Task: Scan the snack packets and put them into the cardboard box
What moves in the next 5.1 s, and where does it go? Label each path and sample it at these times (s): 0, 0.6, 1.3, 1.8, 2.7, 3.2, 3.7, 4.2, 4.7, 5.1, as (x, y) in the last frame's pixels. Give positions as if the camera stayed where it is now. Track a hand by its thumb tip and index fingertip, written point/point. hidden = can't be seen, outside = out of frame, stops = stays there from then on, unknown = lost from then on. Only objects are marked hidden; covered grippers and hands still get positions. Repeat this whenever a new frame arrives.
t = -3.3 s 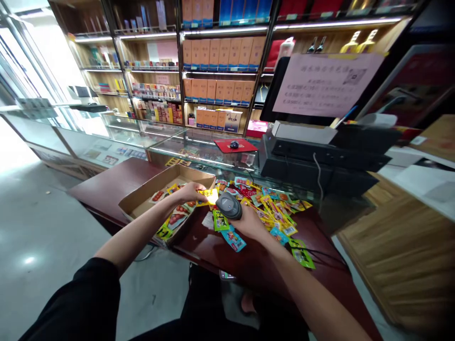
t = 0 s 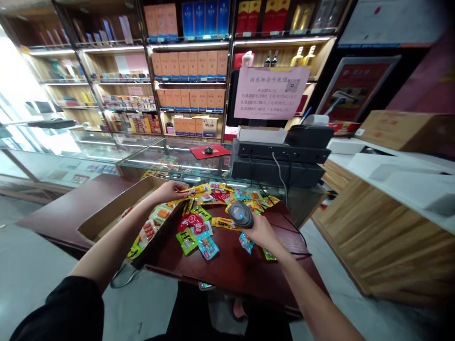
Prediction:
gray barcode scanner: (240, 214) (239, 213) (267, 225) (263, 225) (257, 216) (247, 213) (239, 211) (276, 218) (284, 225) (275, 225)
long yellow snack packet: (226, 224) (226, 224) (226, 224) (229, 212) (223, 197) (184, 189) (134, 223) stops
long yellow snack packet: hidden hidden hidden hidden (234, 212) (234, 212) (234, 212) (234, 212) (248, 220) (238, 216)
right hand: (240, 225)/(239, 216) (238, 224)/(237, 215) (265, 236)/(264, 229) (259, 236)/(259, 228) (254, 228)/(253, 219) (244, 223)/(244, 217) (235, 222)/(236, 215) (268, 227)/(270, 217) (275, 233)/(276, 225) (269, 235)/(270, 229)

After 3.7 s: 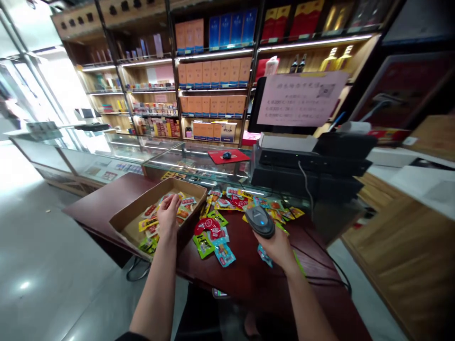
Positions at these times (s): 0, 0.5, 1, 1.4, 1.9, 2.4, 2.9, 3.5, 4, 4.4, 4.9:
gray barcode scanner: (259, 221) (303, 233) (311, 241) (301, 240) (274, 237) (266, 233) (259, 229) (261, 229) (299, 242) (303, 249) (286, 246)
long yellow snack packet: (252, 221) (252, 221) (268, 231) (257, 226) (241, 213) (242, 213) (204, 195) (171, 205) stops
blue snack packet: (264, 255) (264, 255) (264, 255) (264, 255) (264, 255) (264, 255) (264, 255) (264, 255) (264, 255) (266, 251) (251, 227)
left hand: (177, 195)/(174, 197) (255, 219)/(254, 214) (260, 225)/(249, 209) (251, 222)/(246, 221) (232, 209)/(228, 207) (231, 209)/(227, 206) (197, 196)/(194, 196) (188, 196)/(184, 194) (256, 219)/(252, 214) (270, 251)/(268, 238) (255, 225)/(246, 219)
right hand: (256, 231)/(256, 224) (293, 242)/(296, 231) (300, 249)/(302, 240) (293, 250)/(295, 244) (271, 250)/(271, 241) unknown

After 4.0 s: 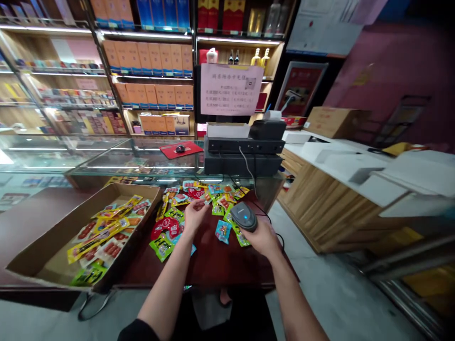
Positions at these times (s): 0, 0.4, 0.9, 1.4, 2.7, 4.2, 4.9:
gray barcode scanner: (244, 216) (247, 220) (235, 223) (214, 225) (210, 222) (245, 228) (197, 227)
blue snack packet: (223, 231) (224, 231) (209, 214) (195, 211) (99, 229) stops
green snack packet: hidden hidden hidden (229, 212) (229, 212) (217, 213) (183, 209)
left hand: (210, 205)/(206, 202) (226, 230)/(223, 219) (210, 212)/(203, 208) (195, 211)/(189, 208) (145, 200)/(140, 198) (218, 214)/(218, 209) (181, 208)/(176, 208)
right hand: (241, 226)/(241, 221) (245, 231)/(245, 222) (233, 233)/(232, 225) (215, 235)/(213, 227) (211, 233)/(210, 226) (246, 239)/(244, 229) (195, 240)/(196, 230)

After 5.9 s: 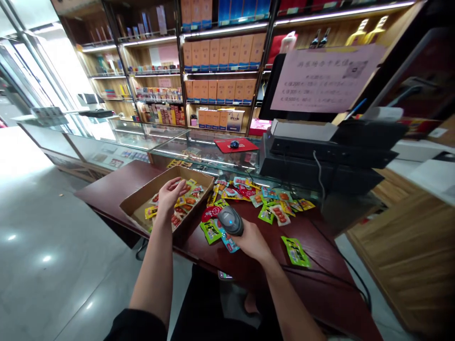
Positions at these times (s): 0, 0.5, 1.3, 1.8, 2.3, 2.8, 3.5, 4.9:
gray barcode scanner: (230, 221) (272, 227) (309, 235) (268, 229) (246, 226) (248, 227) (229, 222) (315, 250)
green snack packet: (210, 199) (192, 199) stops
small yellow snack packet: (286, 207) (284, 209) (283, 212) (244, 196) (227, 208) (227, 208) hidden (154, 199)
green snack packet: (296, 252) (296, 252) (296, 252) (296, 252) (296, 252) (296, 252) (296, 252) (282, 239)
left hand: (186, 180)/(183, 179) (254, 197)/(248, 193) (277, 215)/(284, 214) (246, 202)/(245, 206) (226, 211)/(223, 208) (225, 208)/(223, 208) (179, 186)/(174, 184) (277, 233)/(274, 229)
right hand: (230, 234)/(228, 223) (270, 236)/(269, 230) (307, 247)/(305, 234) (268, 239)/(266, 230) (244, 238)/(244, 228) (244, 237)/(244, 230) (229, 234)/(227, 225) (313, 262)/(311, 251)

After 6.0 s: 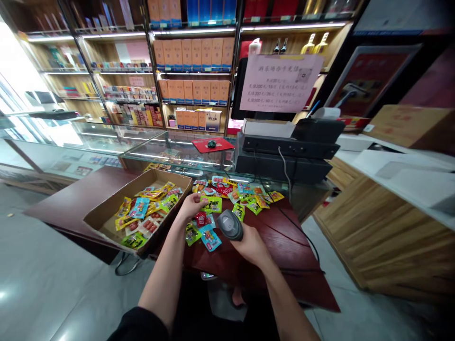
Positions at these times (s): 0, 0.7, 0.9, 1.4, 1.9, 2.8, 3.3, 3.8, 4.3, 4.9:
gray barcode scanner: (230, 225) (206, 218) (224, 217) (268, 222) (274, 224) (217, 217) (217, 217) (187, 216) (221, 211) (274, 213)
green snack packet: (239, 211) (239, 211) (239, 211) (239, 211) (237, 214) (203, 199) (202, 199) hidden hidden hidden
left hand: (211, 201)/(204, 200) (153, 184)/(148, 185) (185, 186)/(179, 186) (239, 198)/(234, 195) (239, 214)/(236, 204) (200, 196)/(198, 195) (199, 195)/(196, 195) (137, 187)/(138, 189) (191, 181)/(189, 183) (257, 195)/(260, 189)
right hand: (228, 236)/(228, 227) (207, 229)/(204, 219) (222, 228)/(222, 220) (267, 234)/(264, 225) (273, 235)/(270, 225) (214, 228)/(214, 217) (213, 229)/(214, 218) (189, 225)/(186, 216) (220, 221)/(218, 213) (274, 223)/(272, 214)

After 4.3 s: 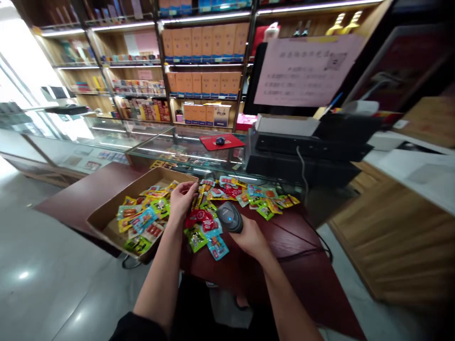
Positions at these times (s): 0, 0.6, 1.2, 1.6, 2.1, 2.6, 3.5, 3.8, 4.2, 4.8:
gray barcode scanner: (230, 217) (289, 221) (279, 225) (234, 226) (228, 226) (224, 224) (233, 217) (275, 224) (312, 233) (290, 230)
green snack packet: (265, 211) (266, 204) (260, 201) (219, 204) (211, 206) (197, 198) hidden hidden hidden hidden
green snack packet: hidden hidden hidden (265, 212) (265, 212) (265, 212) (265, 212) (271, 209) (278, 205) (270, 206)
left hand: (198, 184)/(196, 185) (269, 199)/(272, 192) (257, 196)/(256, 196) (216, 200)/(213, 200) (208, 203)/(205, 202) (190, 194)/(189, 195) (201, 186)/(199, 187) (255, 195)/(252, 194) (286, 212)/(275, 196) (260, 211)/(259, 198)
right hand: (229, 229)/(226, 219) (290, 233)/(287, 222) (283, 238)/(280, 227) (234, 240)/(233, 228) (225, 239)/(225, 229) (219, 237)/(219, 225) (231, 229)/(230, 220) (274, 233)/(272, 223) (311, 243)/(309, 229) (290, 241)/(287, 230)

